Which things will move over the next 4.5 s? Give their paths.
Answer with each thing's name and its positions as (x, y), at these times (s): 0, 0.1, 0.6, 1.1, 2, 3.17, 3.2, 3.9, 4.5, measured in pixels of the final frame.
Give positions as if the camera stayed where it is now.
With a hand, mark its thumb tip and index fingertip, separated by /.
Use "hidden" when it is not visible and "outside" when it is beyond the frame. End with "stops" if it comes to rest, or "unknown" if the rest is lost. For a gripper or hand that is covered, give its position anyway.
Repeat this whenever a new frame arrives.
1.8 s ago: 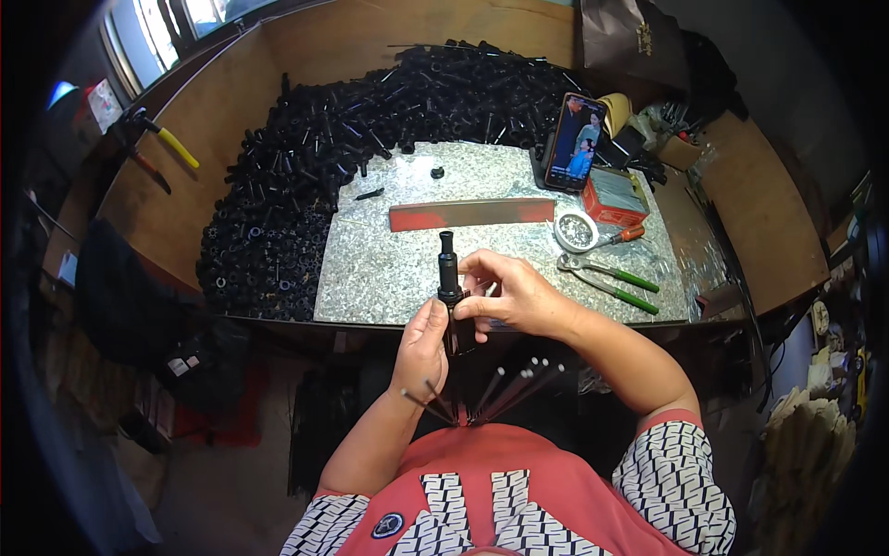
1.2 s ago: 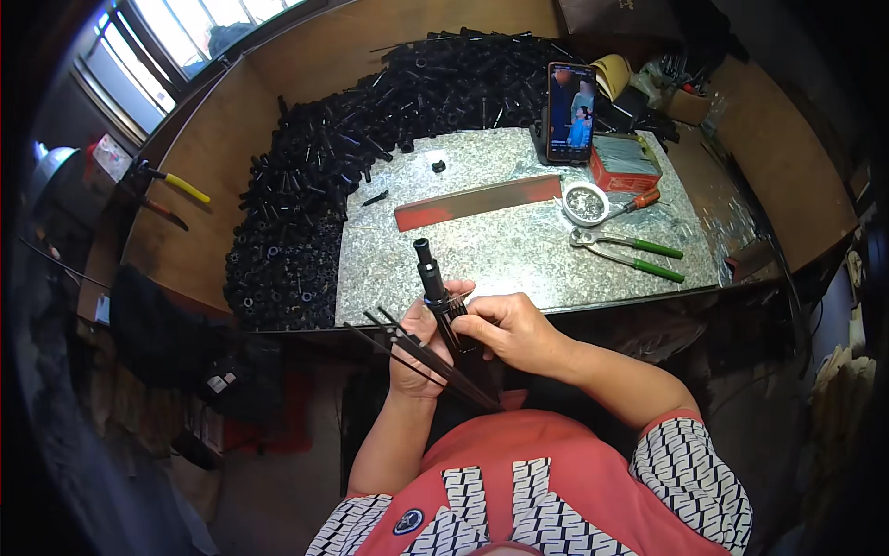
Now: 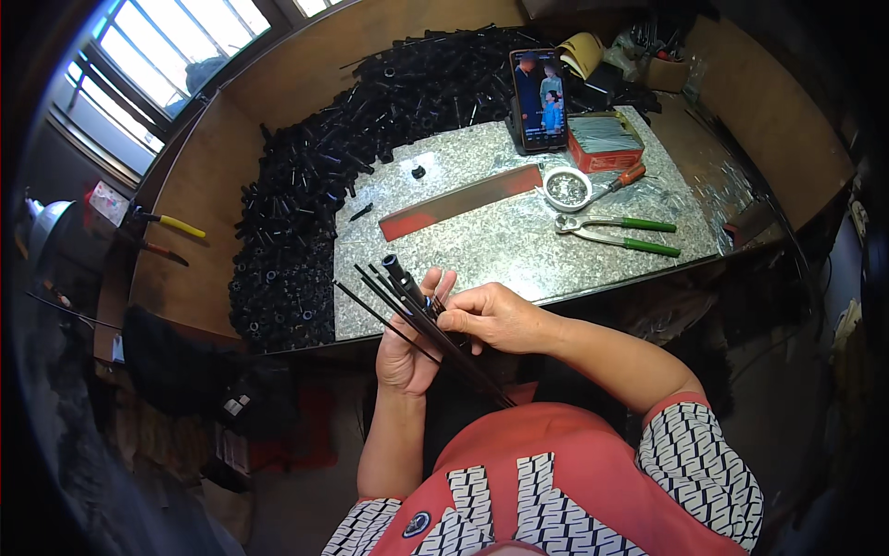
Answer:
black umbrella frame with ribs: (422, 309) (421, 310) (404, 294) (361, 315) (362, 325) (356, 323) (354, 323) (338, 338) (343, 346)
left hand: (411, 322)/(428, 277) (405, 319)/(428, 274) (382, 304)/(389, 273) (373, 317)/(366, 308) (368, 336)/(362, 312) (384, 334)/(349, 303) (387, 333)/(338, 307) (360, 324)/(338, 313) (372, 333)/(351, 328)
right hand: (440, 319)/(444, 336) (439, 320)/(444, 336) (420, 310)/(436, 322) (385, 327)/(408, 327) (386, 343)/(409, 341) (375, 339)/(402, 339) (372, 336)/(400, 337) (375, 341)/(390, 338) (379, 350)/(387, 339)

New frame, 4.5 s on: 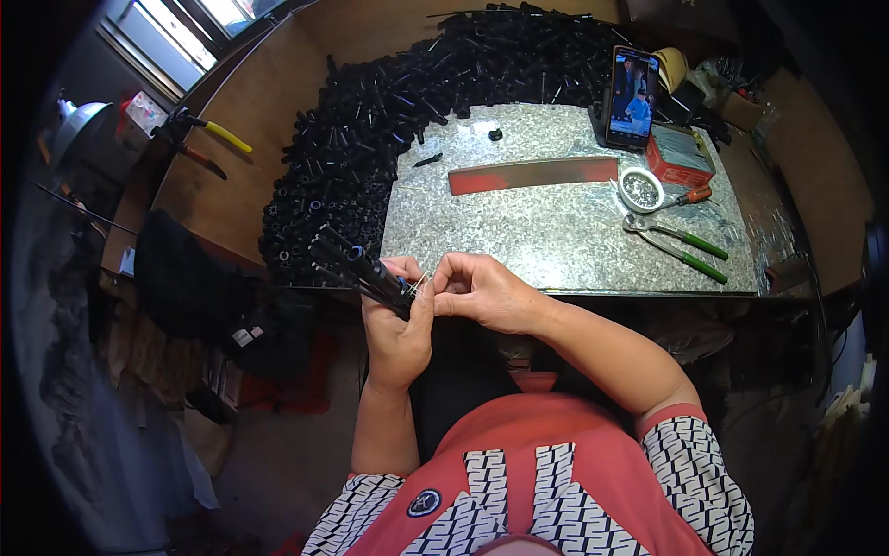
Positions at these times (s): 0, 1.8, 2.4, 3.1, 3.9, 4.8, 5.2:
black umbrella frame with ribs: (392, 293) (444, 302) (449, 297) (438, 303) (449, 299) (461, 298) (454, 299)
green-handled pincers: (671, 242) (598, 273) (551, 295) (533, 321) (545, 346) (547, 324) (565, 319)
left hand: (429, 285)/(408, 275) (498, 337)/(461, 264) (509, 321)/(467, 268) (494, 334)/(474, 296) (490, 346)/(489, 301) (520, 337)/(478, 269) (486, 346)/(472, 277)
right hand: (429, 305)/(438, 295) (617, 288)/(637, 274) (581, 311)/(586, 290) (564, 343)/(572, 319) (571, 382)/(573, 380) (560, 355)/(584, 350) (604, 331)/(612, 302)

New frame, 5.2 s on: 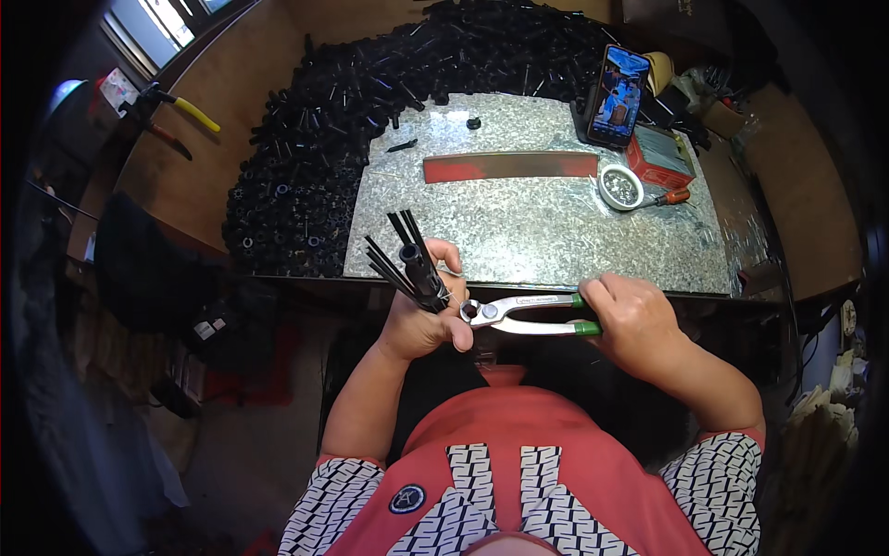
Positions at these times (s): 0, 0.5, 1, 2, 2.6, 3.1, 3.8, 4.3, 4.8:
black umbrella frame with ribs: (429, 292) (457, 298) (447, 289) (444, 296) (438, 301) (436, 305) (452, 303) (459, 297) (451, 328)
green-handled pincers: (542, 314) (558, 312) (541, 314) (569, 281) (559, 303) (584, 276) (572, 284) (570, 291) (551, 349)
left hand: (465, 341)/(448, 269) (509, 348)/(470, 281) (449, 322)/(463, 273) (490, 331)/(459, 294) (483, 335)/(454, 303) (483, 309)/(452, 307) (509, 335)/(465, 306) (513, 329)/(476, 303) (484, 372)/(473, 303)
right hand: (581, 327)/(591, 298) (600, 311)/(620, 296) (568, 344)/(589, 308) (611, 274)/(630, 268) (605, 309)/(633, 304) (614, 283)/(636, 262) (617, 271)/(634, 263) (624, 284)/(639, 288) (586, 383)/(606, 363)

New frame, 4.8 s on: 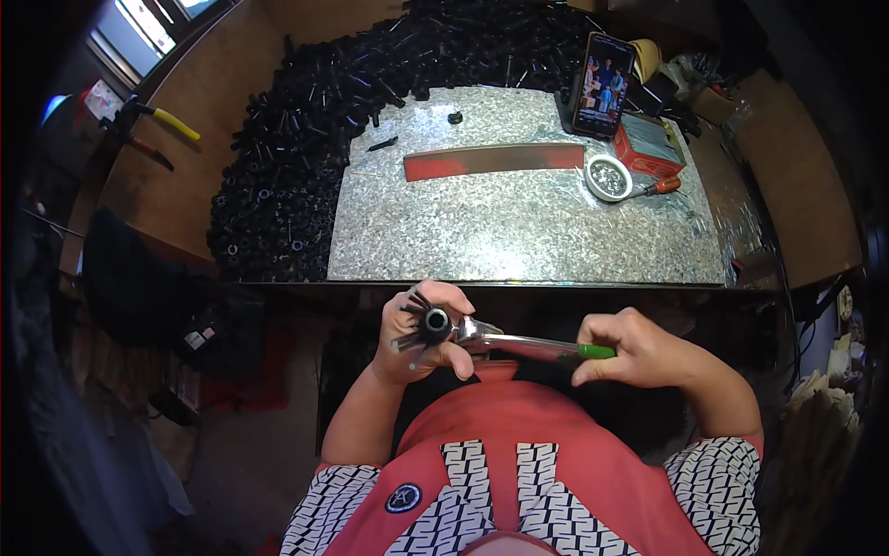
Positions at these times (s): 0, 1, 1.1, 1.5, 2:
black umbrella frame with ribs: (433, 331) (440, 293) (449, 301) (467, 299) (446, 301)
green-handled pincers: (539, 347) (535, 322) (542, 343) (551, 305) (527, 317)
left hand: (469, 375)/(456, 304) (480, 349)/(479, 289) (483, 355)/(486, 305) (503, 355)/(496, 288) (472, 346)/(486, 280)
right hand: (577, 381)/(596, 360) (580, 353)/(577, 330) (585, 371)/(579, 372) (606, 318)/(568, 264) (538, 346)/(549, 326)

